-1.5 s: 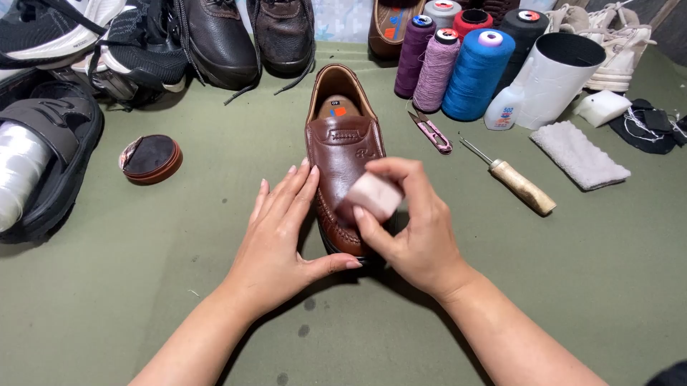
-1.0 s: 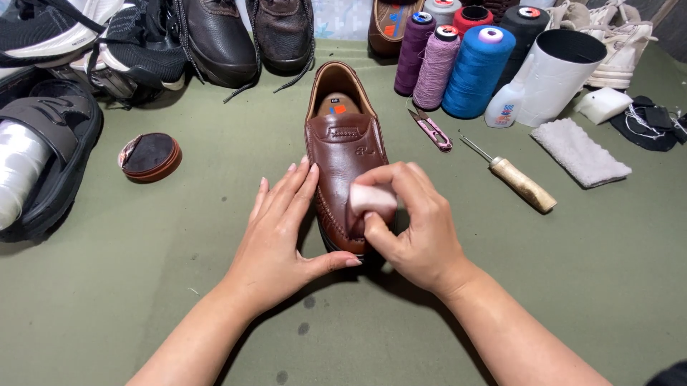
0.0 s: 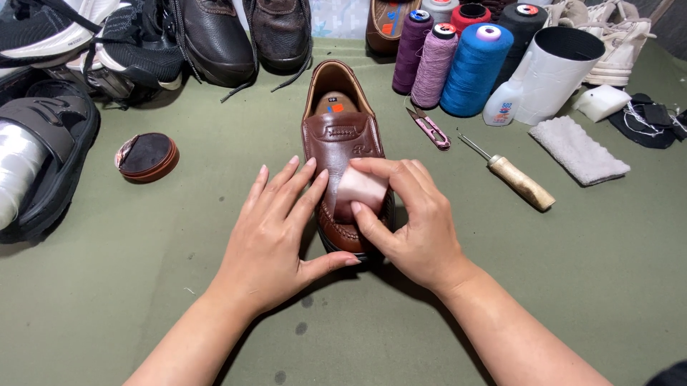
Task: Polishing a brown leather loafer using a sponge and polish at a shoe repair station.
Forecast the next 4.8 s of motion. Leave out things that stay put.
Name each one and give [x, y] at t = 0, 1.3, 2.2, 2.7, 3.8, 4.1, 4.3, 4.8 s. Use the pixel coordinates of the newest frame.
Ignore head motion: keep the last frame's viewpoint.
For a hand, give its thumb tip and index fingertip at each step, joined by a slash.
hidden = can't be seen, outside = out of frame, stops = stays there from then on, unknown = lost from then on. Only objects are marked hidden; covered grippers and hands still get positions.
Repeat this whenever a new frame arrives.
small white sponge stained with brown polish: [360, 192] [360, 196] [361, 196] [364, 189] [373, 188] [367, 202] [359, 196] [354, 207]
right hand: [359, 204]/[357, 169] [354, 209]/[358, 177] [355, 208]/[357, 175] [356, 202]/[364, 169] [373, 197]/[366, 170] [372, 211]/[360, 190] [356, 206]/[352, 174] [353, 216]/[349, 193]

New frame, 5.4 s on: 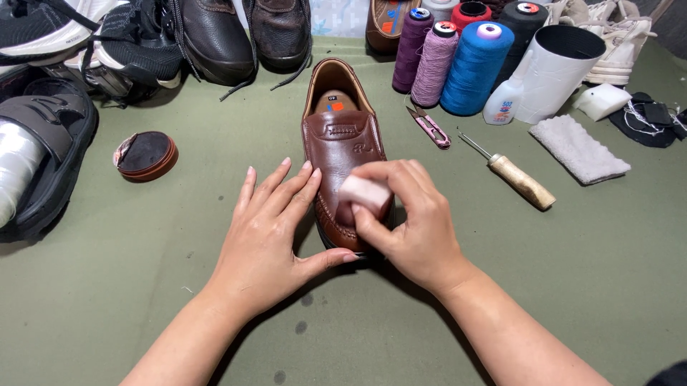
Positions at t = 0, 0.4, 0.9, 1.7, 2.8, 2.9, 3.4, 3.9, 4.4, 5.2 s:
small white sponge stained with brown polish: [363, 197] [369, 186] [367, 171] [330, 168] [333, 136] [334, 145] [342, 192] [353, 223] [386, 124] [382, 179]
left hand: [352, 259]/[319, 174] [352, 260]/[320, 174] [354, 259]/[306, 156] [356, 260]/[304, 156] [357, 259]/[313, 167] stops
right hand: [362, 207]/[358, 182] [366, 198]/[367, 166] [362, 190]/[368, 149] [334, 179]/[335, 158] [332, 144]/[338, 127] [333, 148]/[339, 136] [346, 206]/[346, 185] [354, 244]/[358, 225] [372, 130]/[390, 113] [374, 188]/[392, 189]

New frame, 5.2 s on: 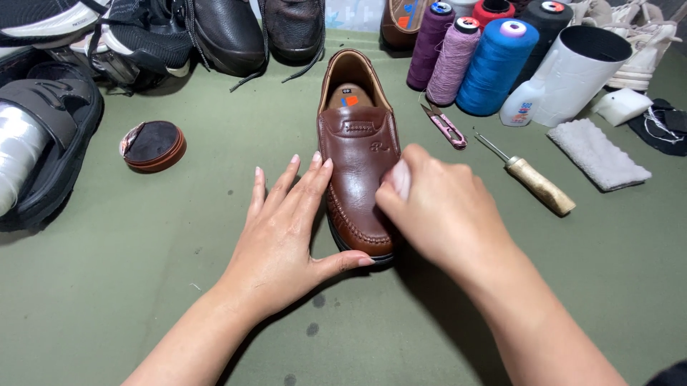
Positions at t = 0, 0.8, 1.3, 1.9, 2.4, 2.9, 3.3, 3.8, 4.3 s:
small white sponge stained with brown polish: [398, 179] [324, 127] [307, 169] [341, 215] [364, 233] [393, 231] [434, 188] [406, 139] [364, 171]
left hand: [369, 264]/[331, 162] [373, 259]/[327, 155] [358, 261]/[321, 187] [350, 260]/[323, 180] [362, 260]/[324, 176] [372, 265]/[324, 156] stops
right hand: [390, 189]/[408, 190] [314, 133]/[328, 121] [309, 159]/[318, 154] [342, 223]/[350, 209] [347, 242]/[367, 233] [392, 257]/[403, 242] [430, 213]/[426, 201] [391, 139]/[407, 136] [352, 178]/[357, 159]

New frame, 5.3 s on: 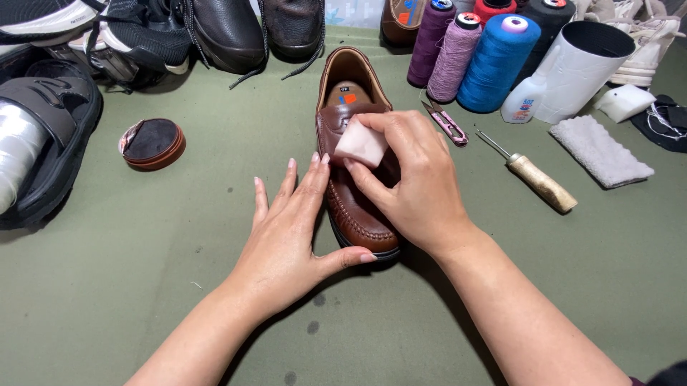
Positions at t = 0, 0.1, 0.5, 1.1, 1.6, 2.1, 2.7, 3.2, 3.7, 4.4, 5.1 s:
small white sponge stained with brown polish: [360, 145] [361, 145] [366, 162] [368, 161] [361, 166] [355, 166] [361, 179] [366, 161] [369, 174] [369, 172] [378, 170]
right hand: [351, 159]/[359, 126] [354, 163]/[359, 118] [356, 173]/[370, 158] [359, 168]/[372, 156] [339, 177]/[363, 166] [349, 164]/[369, 174] [337, 184]/[364, 178] [361, 174]/[359, 137] [363, 190]/[358, 153] [366, 186]/[360, 155] [376, 180]/[372, 153]

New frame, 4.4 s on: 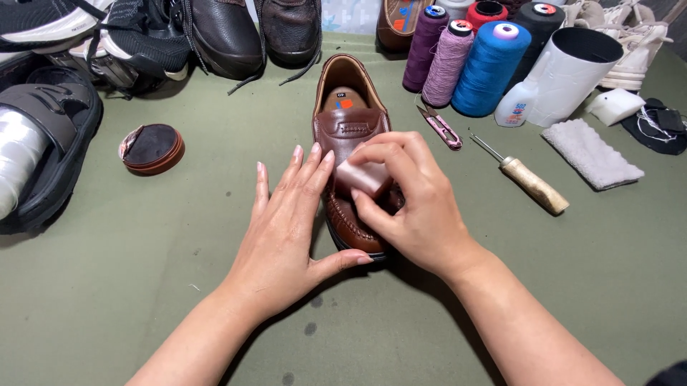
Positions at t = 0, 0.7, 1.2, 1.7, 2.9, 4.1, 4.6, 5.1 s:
small white sponge stained with brown polish: [363, 176] [372, 173] [367, 179] [379, 172] [370, 182] [379, 169] [384, 165] [374, 173]
right hand: [360, 189]/[354, 159] [370, 183]/[366, 157] [368, 190]/[362, 164] [385, 182]/[379, 157] [369, 197]/[365, 167] [370, 178]/[379, 154] [373, 172]/[386, 151] [361, 181]/[370, 159]

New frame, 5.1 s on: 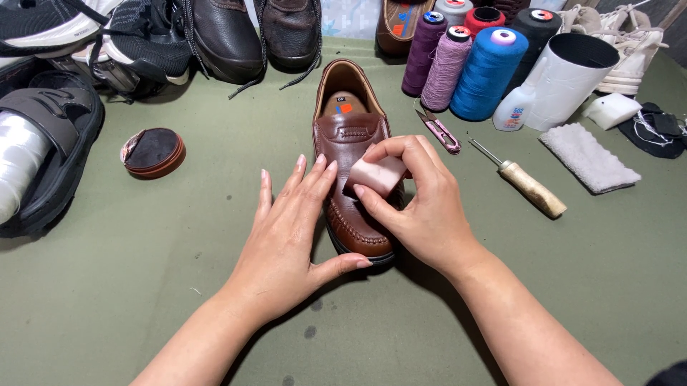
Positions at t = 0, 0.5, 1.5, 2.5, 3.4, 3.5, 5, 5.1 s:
small white sponge stained with brown polish: [374, 177] [382, 169] [372, 193] [380, 192] [374, 183] [376, 175] [364, 151] [366, 154]
right hand: [360, 185]/[370, 163] [371, 176]/[385, 152] [372, 200]/[364, 183] [382, 197]/[373, 182] [368, 187]/[368, 170] [373, 179]/[373, 162] [365, 176]/[369, 147] [362, 179]/[370, 151]

